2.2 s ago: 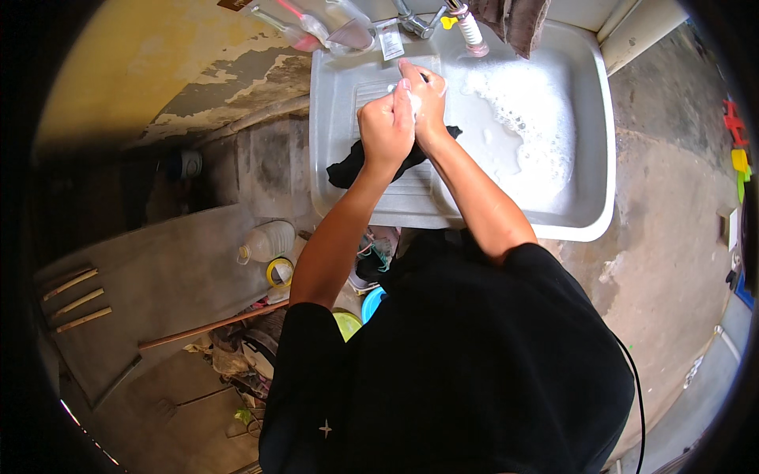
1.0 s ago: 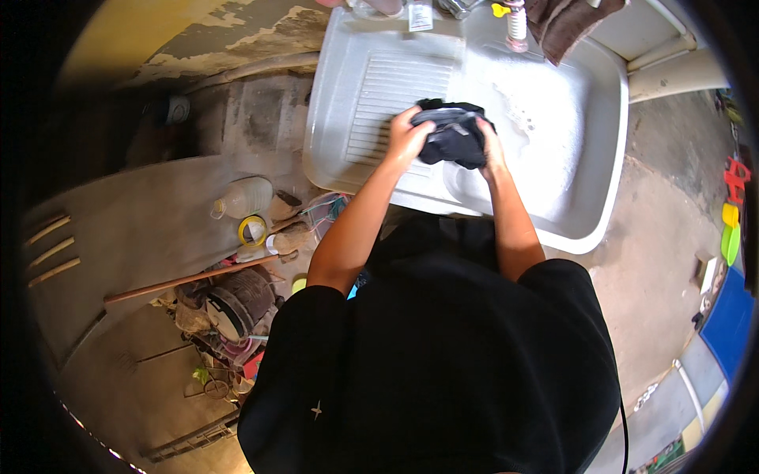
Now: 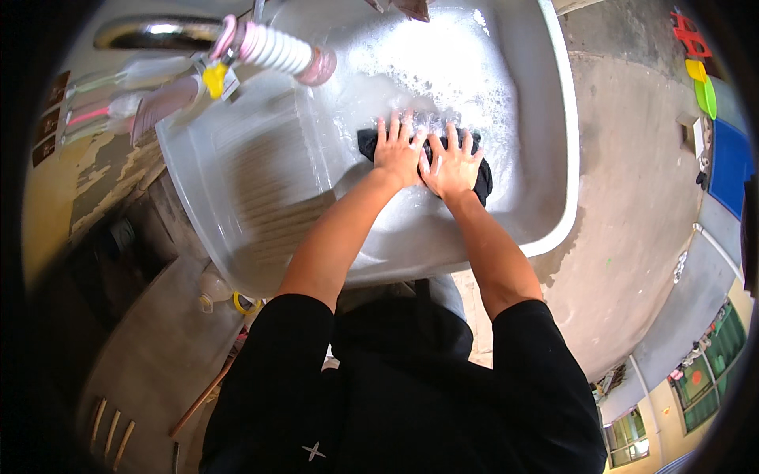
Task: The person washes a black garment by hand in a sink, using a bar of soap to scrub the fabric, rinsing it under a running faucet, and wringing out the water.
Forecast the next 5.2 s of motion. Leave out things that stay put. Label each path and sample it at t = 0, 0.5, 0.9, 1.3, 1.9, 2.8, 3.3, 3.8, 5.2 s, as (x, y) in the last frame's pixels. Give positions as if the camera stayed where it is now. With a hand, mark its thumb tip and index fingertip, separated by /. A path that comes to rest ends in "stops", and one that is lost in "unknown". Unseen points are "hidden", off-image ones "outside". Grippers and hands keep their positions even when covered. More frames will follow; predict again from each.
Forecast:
black garment: (427, 156) (437, 154) (446, 165) (373, 171) (371, 162) (374, 160) (396, 172) (389, 156) (384, 151)
left hand: (424, 173)/(425, 126) (421, 145)/(413, 122) (422, 170)/(418, 154) (349, 190)/(332, 166) (355, 191)/(335, 163) (367, 175)/(343, 146) (417, 190)/(366, 145) (396, 166)/(376, 127) (372, 165)/(359, 132)
right hand: (425, 155)/(434, 134) (432, 113)/(441, 124) (446, 124)/(442, 123) (423, 140)/(430, 118) (423, 118)/(441, 106) (418, 139)/(382, 158) (433, 118)/(382, 120) (422, 77)/(387, 75) (409, 74)/(403, 87)

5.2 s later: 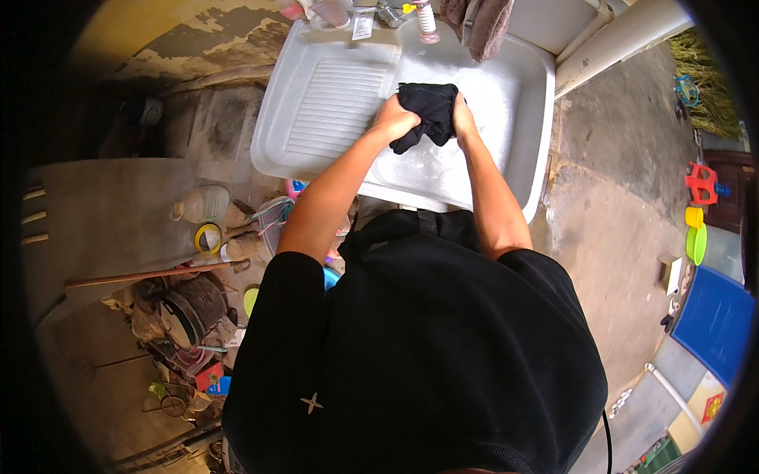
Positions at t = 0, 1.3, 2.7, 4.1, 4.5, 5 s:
black garment: (427, 111) (325, 117) stops
pink and white washing powder bag: hidden (308, 213) (308, 213) (244, 214) (224, 188) (248, 130)
left hand: (414, 120)/(415, 102) (336, 159)/(310, 131) (355, 223)/(347, 229) (217, 273)/(211, 279) (221, 259)/(224, 225) (218, 192)/(191, 192)
right hand: (459, 89)/(449, 103) (394, 137)/(392, 140) (368, 247)/(367, 242) (198, 234)/(202, 222) (160, 217)/(164, 208) (347, 111)/(345, 115)

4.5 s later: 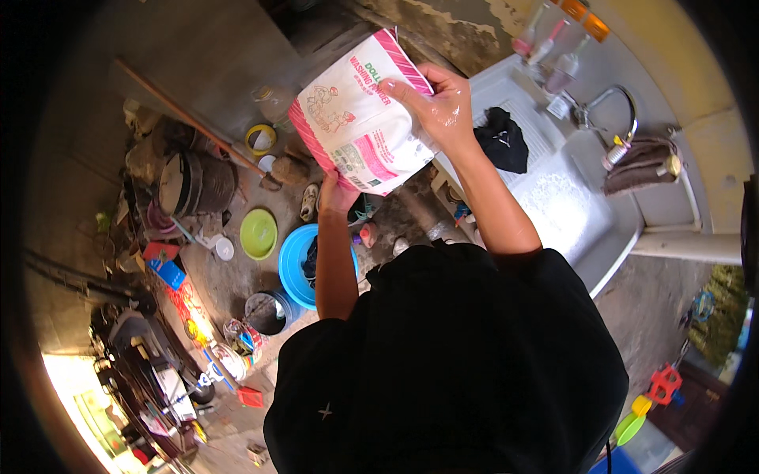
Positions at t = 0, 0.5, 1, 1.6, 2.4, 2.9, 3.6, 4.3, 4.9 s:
pink and white washing powder bag: (363, 115) (419, 91) (432, 70) (443, 61) (459, 56) (477, 46) (479, 46) (441, 41) (410, 65)
left hand: (324, 170)/(347, 144) (394, 118)/(361, 93) (415, 86)/(383, 63) (423, 74)/(393, 51) (445, 57)/(425, 37) (458, 42)/(443, 22) (459, 40)/(444, 19) (409, 39)/(392, 20) (369, 92)/(388, 80)
right hand: (386, 86)/(391, 84) (514, 154)/(509, 154) (479, 168)/(476, 166) (471, 172)/(469, 171) (468, 175)/(467, 174) (468, 175)/(466, 174) (467, 175)/(464, 175) (464, 176)/(463, 176) (433, 130)/(459, 110)

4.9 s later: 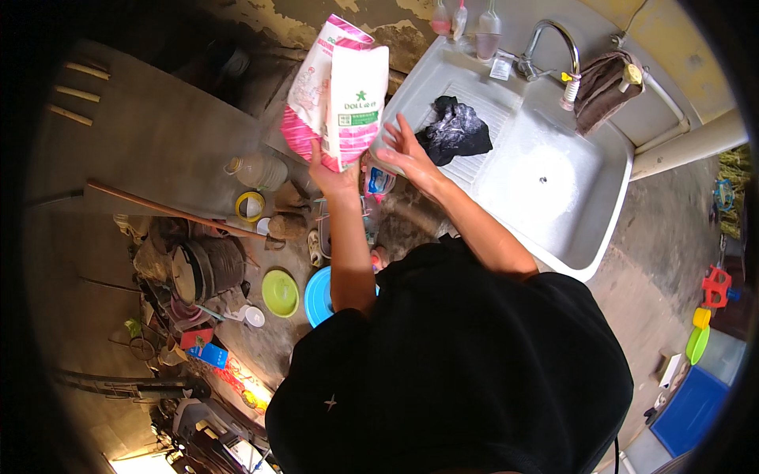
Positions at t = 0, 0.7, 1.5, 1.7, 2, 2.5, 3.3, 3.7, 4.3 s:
pink and white washing powder bag: (337, 97) (333, 157) (375, 226) (377, 227) (374, 232) (414, 202) hidden hidden hidden
chrome faucet with white flexible nozzle: (570, 90) (570, 90) (570, 90) (570, 90) (570, 90) (570, 90) (548, 95) (560, 95) (560, 89)
left hand: (310, 140)/(323, 120) (330, 190)/(332, 188) (363, 232)/(357, 232) (369, 236)/(364, 238) (371, 230)/(364, 233) (417, 168)/(417, 155) (531, 92)/(537, 78) (549, 124)/(549, 102) (553, 110)/(547, 94)
right hand: (376, 152)/(400, 118) (349, 171)/(355, 145) (431, 231)/(425, 200) (450, 243)/(453, 222) (452, 251)/(455, 234) (473, 195)/(469, 184) (572, 187)/(571, 189) (556, 204)/(553, 204) (556, 208)/(552, 208)

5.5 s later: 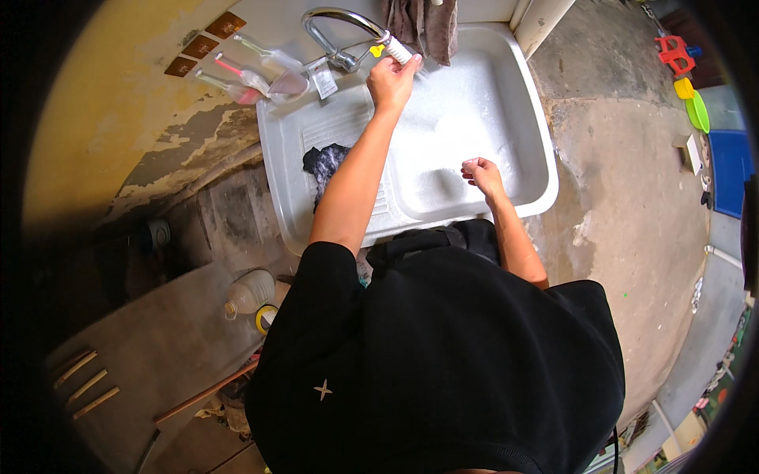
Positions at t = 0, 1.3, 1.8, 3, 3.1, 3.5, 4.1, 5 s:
left hand: (418, 58)/(406, 61) (409, 67)/(396, 68) (408, 71)/(394, 69) (377, 55)/(374, 49) (374, 53)/(369, 46) (370, 80)/(361, 51) (369, 83)/(363, 51) (374, 72)/(364, 44)
right hand: (465, 163)/(464, 167) (464, 169)/(463, 172) (464, 171)/(463, 173) (474, 176)/(473, 180) (473, 176)/(472, 179) (465, 186)/(466, 185) (466, 186)/(467, 185) (403, 76)/(404, 54)

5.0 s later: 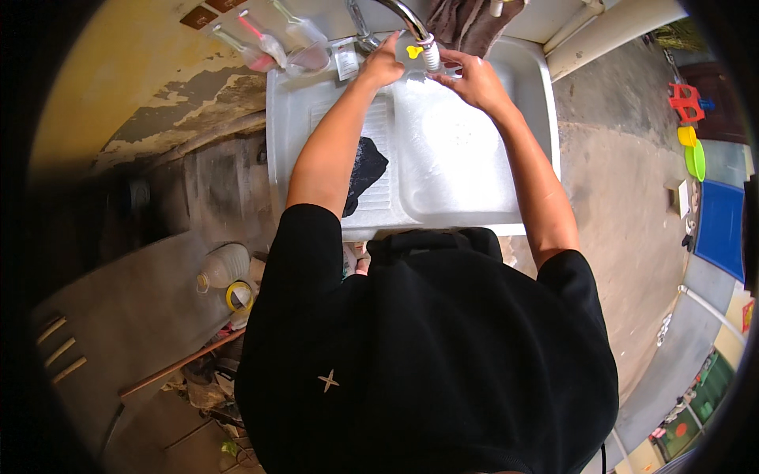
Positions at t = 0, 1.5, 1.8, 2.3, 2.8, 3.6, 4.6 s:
black garment: (365, 169) (365, 169) (365, 169) (365, 169) (365, 169) (315, 191) (315, 189)
chrome faucet with white flexible nozzle: (431, 55) (436, 52) (431, 55) (417, 56) (388, 75) (366, 79) (354, 82)
left hand: (398, 63)/(393, 32) (403, 65)/(401, 41) (406, 63)/(402, 41) (404, 63)/(390, 42) (322, 185)/(288, 172) (357, 197)/(316, 185) (358, 196)/(320, 184)
right hand: (436, 76)/(440, 54) (433, 75)/(437, 55) (425, 75)/(433, 60) (415, 79)/(425, 64) (375, 99)/(389, 87) (353, 102)/(366, 100) (339, 105)/(353, 103)

